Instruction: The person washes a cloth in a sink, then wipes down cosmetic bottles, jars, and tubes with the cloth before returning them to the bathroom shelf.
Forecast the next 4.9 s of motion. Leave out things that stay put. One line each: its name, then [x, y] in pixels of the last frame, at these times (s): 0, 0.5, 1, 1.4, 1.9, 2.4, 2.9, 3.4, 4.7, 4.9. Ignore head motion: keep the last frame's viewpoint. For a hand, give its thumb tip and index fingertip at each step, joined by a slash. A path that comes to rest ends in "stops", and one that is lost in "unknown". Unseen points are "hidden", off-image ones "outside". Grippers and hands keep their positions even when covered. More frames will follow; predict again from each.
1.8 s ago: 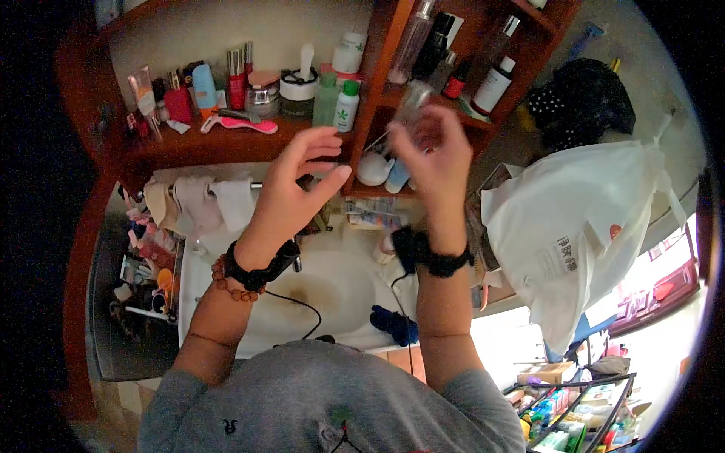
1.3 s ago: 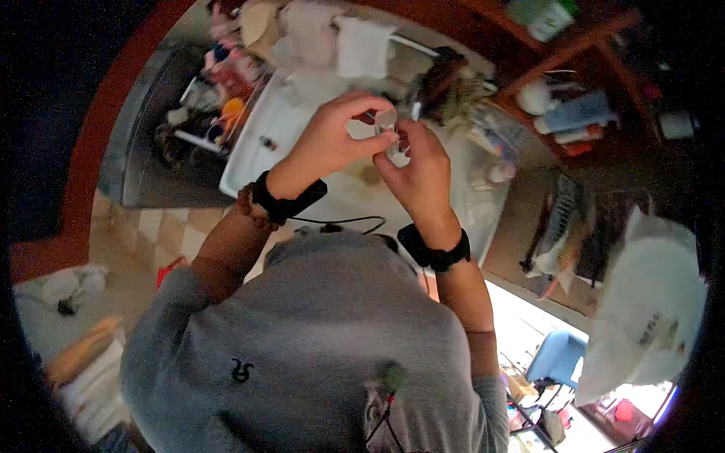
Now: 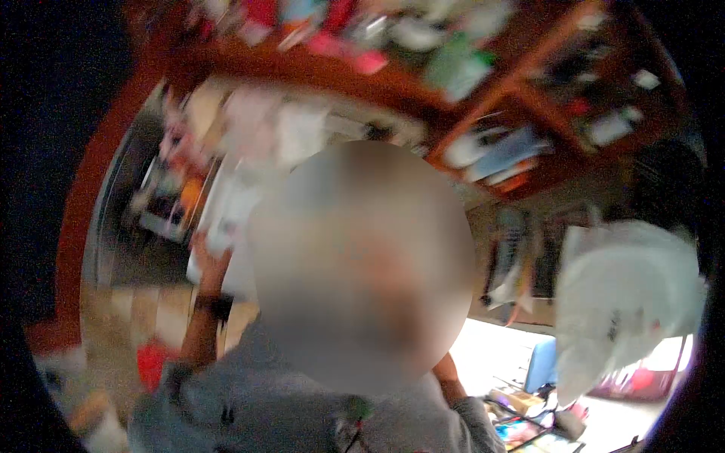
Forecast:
small red bottle with black cap: [597, 110] [597, 110] [595, 112] [469, 175] [444, 262] [425, 285] [433, 294] stops
slim translucent bottle with silver cap: [576, 87] [576, 87] [576, 87] [576, 87] [576, 87] [576, 87] [576, 87] [580, 83] [277, 238] [222, 229]
left hand: [230, 245]/[208, 227] [372, 191]/[376, 172] [380, 212]/[384, 194] [384, 214]/[387, 180] [374, 253]/[380, 234] [358, 251]/[362, 234] [367, 248]/[372, 230] [494, 156]/[507, 130] [296, 243]/[285, 219] [238, 233]/[229, 224]
right hand: [353, 245]/[361, 230] [604, 112]/[618, 115] [582, 103]/[609, 106] [449, 192]/[494, 154] [432, 264]/[442, 261] [420, 285]/[426, 282] [461, 261]/[482, 254] [573, 84]/[591, 89] [305, 250]/[307, 208] [310, 249]/[308, 218]

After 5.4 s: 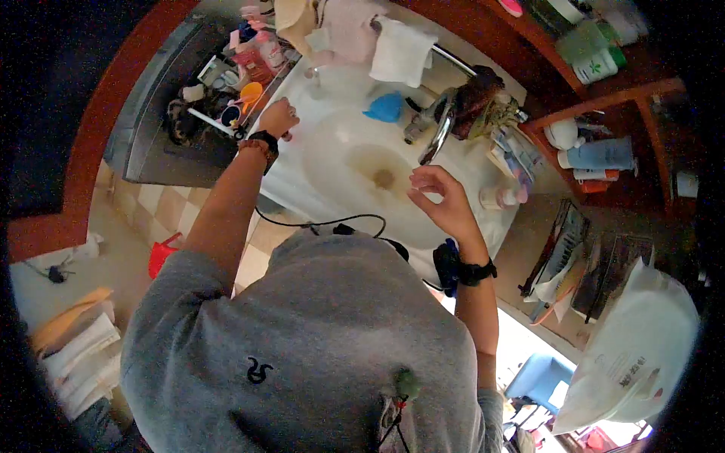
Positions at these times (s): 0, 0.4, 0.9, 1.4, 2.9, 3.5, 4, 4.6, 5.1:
dark green bottle with gold-topped cap: hidden hidden hidden hidden [380, 168] [240, 160] [248, 153] [252, 150] [258, 154]
left hand: [296, 119]/[287, 111] [292, 126]/[286, 117] [302, 120]/[290, 99] [423, 112]/[430, 94] [390, 187]/[386, 158] [255, 156]/[244, 153] [261, 149]/[250, 147] [264, 145]/[254, 139] [413, 93]/[415, 82]
right hand: [411, 192]/[415, 174] [422, 197]/[425, 179] [438, 194]/[443, 177] unknown

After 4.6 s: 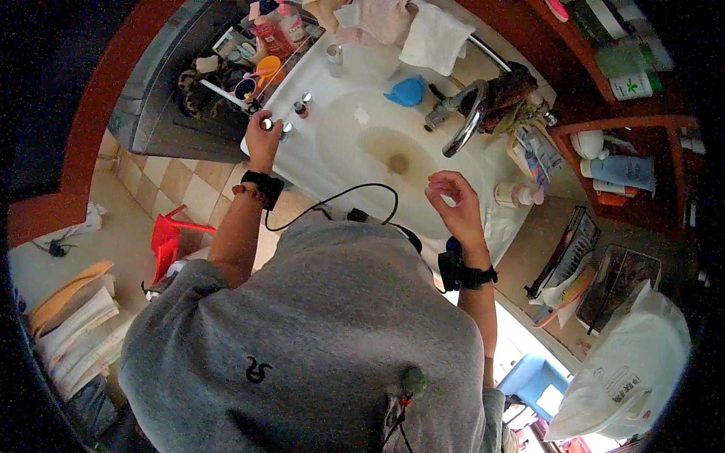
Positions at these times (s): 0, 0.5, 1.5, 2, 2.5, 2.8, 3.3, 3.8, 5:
tall translucent pink bottle: hidden hidden [659, 194] [428, 143] [325, 66] [325, 63] [328, 65] stops
left hand: [280, 122]/[269, 115] [458, 84]/[462, 73] [619, 202]/[637, 152] [437, 164]/[438, 129] [336, 74]/[323, 58] [331, 70]/[318, 57] [328, 50]/[312, 36] [525, 133]/[533, 116] [451, 137]/[456, 125]
right hand: [427, 191]/[435, 177] [649, 173]/[660, 171] [622, 212]/[649, 193] [440, 194]/[464, 165] [439, 197]/[453, 175] [447, 198]/[461, 179] [486, 192]/[500, 176] unknown

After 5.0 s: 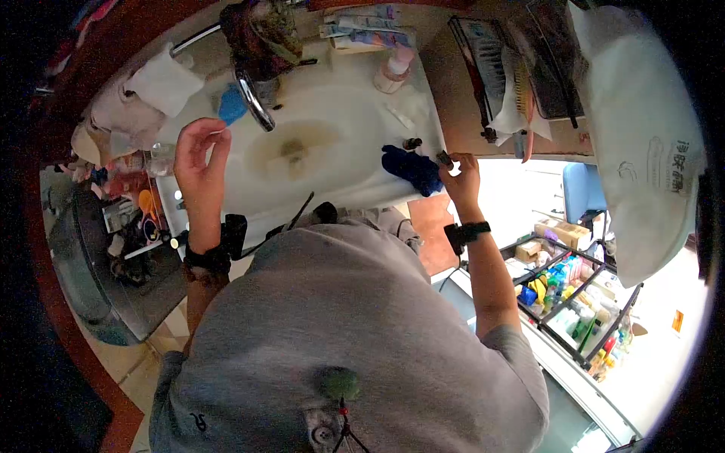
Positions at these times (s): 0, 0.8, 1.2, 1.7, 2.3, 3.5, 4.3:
small dark brown bottle: [445, 160] [457, 176] [457, 176] [457, 176] hidden hidden hidden
small navy dropper bottle with white tip: hidden hidden hidden hidden outside [149, 72] [159, 70]
left hand: [227, 134]/[217, 124] [214, 76]/[201, 62] [208, 88]/[196, 75] [215, 96]/[201, 84] [162, 32]/outside [129, 87]/[142, 62] [139, 86]/[154, 62]

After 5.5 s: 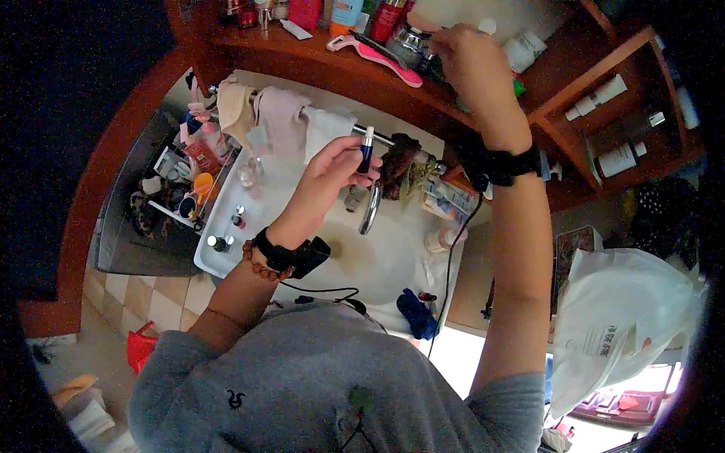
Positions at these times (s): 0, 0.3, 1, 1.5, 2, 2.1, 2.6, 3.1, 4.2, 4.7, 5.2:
small navy dropper bottle with white tip: [366, 153] [377, 155] [440, 59] [440, 65] [438, 63] [438, 63] [438, 66] [438, 66] hidden hidden hidden
white tube with silver cap: [608, 89] [608, 89] [608, 89] [608, 89] [608, 89] [608, 89] [608, 89] [610, 92] [299, 207] hidden hidden
small white tube: [580, 108] [580, 108] [580, 108] [580, 108] [580, 108] [580, 108] [580, 108] [580, 108] [286, 225] hidden hidden
left hand: [356, 151]/[368, 144] [366, 162]/[374, 143] [368, 171]/[376, 154] [368, 176]/[374, 161] [365, 177]/[371, 162] [366, 178]/[371, 163] [367, 172]/[371, 161] [382, 177]/[384, 171] [297, 226]/[286, 210] [242, 199]/[233, 194] [244, 198]/[232, 191]
right hand: [445, 45]/[445, 40] [428, 116]/[429, 103] [449, 49]/[455, 50] [444, 53]/[451, 51] [445, 52]/[446, 48] [446, 53]/[447, 48] [449, 52]/[447, 44] [613, 92]/[627, 102] [302, 238]/[312, 210] [348, 240]/[359, 224] [378, 247]/[387, 236]

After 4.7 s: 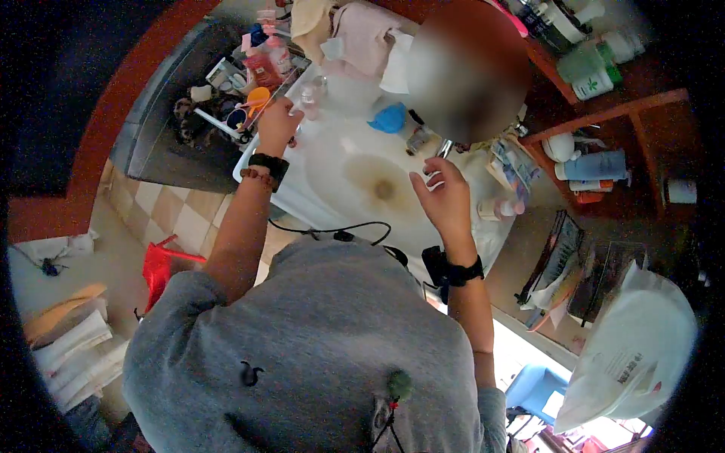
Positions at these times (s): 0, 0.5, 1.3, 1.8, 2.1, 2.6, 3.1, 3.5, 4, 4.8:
white tube with silver cap: hidden hidden hidden hidden [316, 153] [316, 153] [389, 187] [389, 210] hidden hidden
small white tube: hidden hidden hidden hidden hidden [366, 164] [377, 178] [373, 183] [357, 169] [296, 173]
left hand: [300, 114]/[292, 108] [302, 115]/[289, 106] [297, 112]/[292, 104] [299, 115]/[291, 104] [290, 119]/[291, 110] [335, 141]/[338, 130] [369, 185]/[374, 179] [354, 189]/[354, 183] [337, 181]/[342, 169] [308, 185]/[303, 172]
right hand: [414, 176]/[429, 162] [442, 193]/[453, 183] [443, 194]/[455, 185] [444, 196]/[456, 187] [443, 197]/[455, 188] [416, 217]/[423, 209] [399, 199]/[401, 195] [390, 208]/[393, 209] [424, 209]/[430, 208] [339, 100]/[343, 91]

